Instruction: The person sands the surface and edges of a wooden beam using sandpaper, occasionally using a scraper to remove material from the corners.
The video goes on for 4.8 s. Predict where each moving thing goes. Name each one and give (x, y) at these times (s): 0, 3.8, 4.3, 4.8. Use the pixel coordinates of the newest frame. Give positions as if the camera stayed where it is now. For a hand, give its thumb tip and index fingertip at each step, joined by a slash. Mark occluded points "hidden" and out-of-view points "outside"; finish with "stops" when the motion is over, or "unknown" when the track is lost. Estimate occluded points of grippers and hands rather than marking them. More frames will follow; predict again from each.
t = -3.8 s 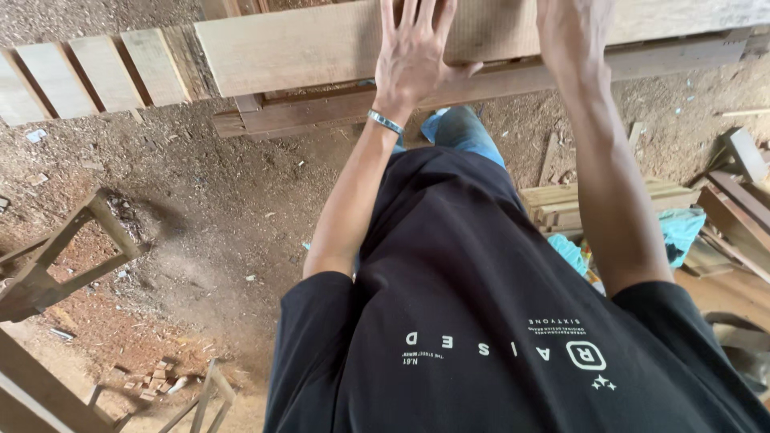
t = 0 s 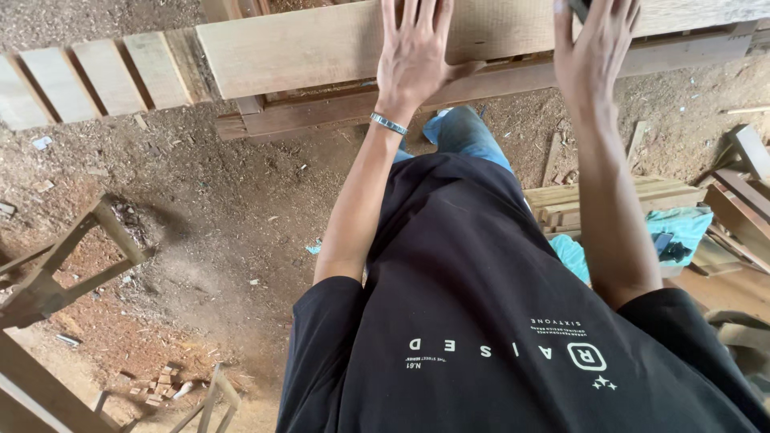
right hand: (570, 5)/outside (617, 11)/outside unknown

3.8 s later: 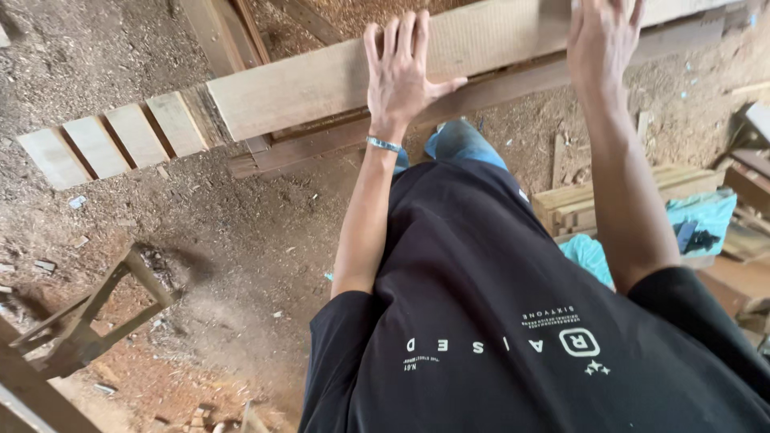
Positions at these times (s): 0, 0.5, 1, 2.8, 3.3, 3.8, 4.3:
dark brown sandpaper sheet: hidden hidden hidden hidden (494, 14) outside hidden
left hand: (466, 79)/(420, 7) (468, 78)/(420, 9) (466, 80)/(417, 11) (472, 77)/(425, 11) (469, 80)/(436, 9) (468, 62)/(437, 8) (420, 46)/(405, 12)

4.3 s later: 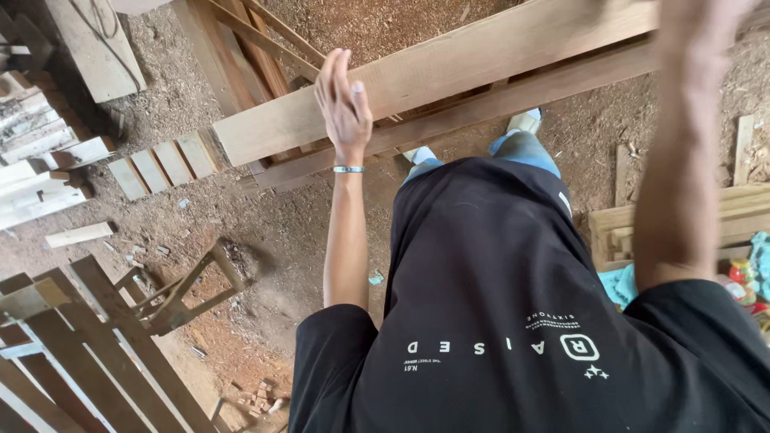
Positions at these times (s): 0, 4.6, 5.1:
dark brown sandpaper sheet: hidden (356, 66) (377, 71)
left hand: (353, 81)/(343, 53) (380, 76)/(369, 57) (393, 88)/(379, 70)

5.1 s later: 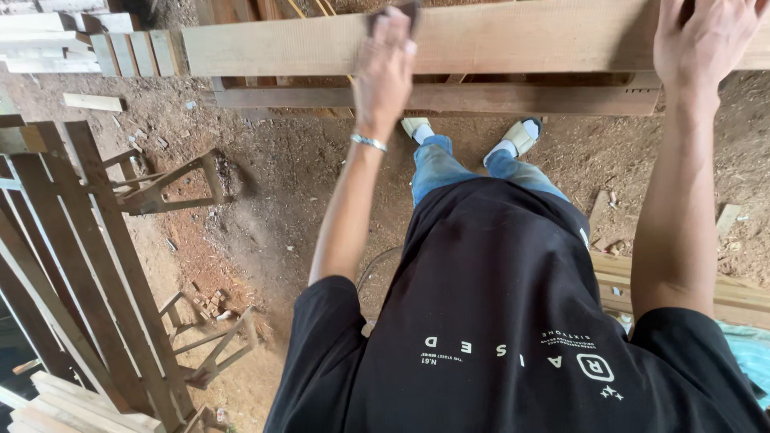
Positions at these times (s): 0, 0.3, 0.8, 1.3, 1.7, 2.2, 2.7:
dark brown sandpaper sheet: (392, 23) (408, 19) (332, 44) (362, 62) (387, 78) (398, 86) (362, 104)
left hand: (402, 49)/(395, 23) (438, 26)/outside (361, 49)/(336, 26) (344, 43)/(342, 39) (402, 103)/(392, 71) (413, 103)/(401, 71) (384, 120)/(364, 89)

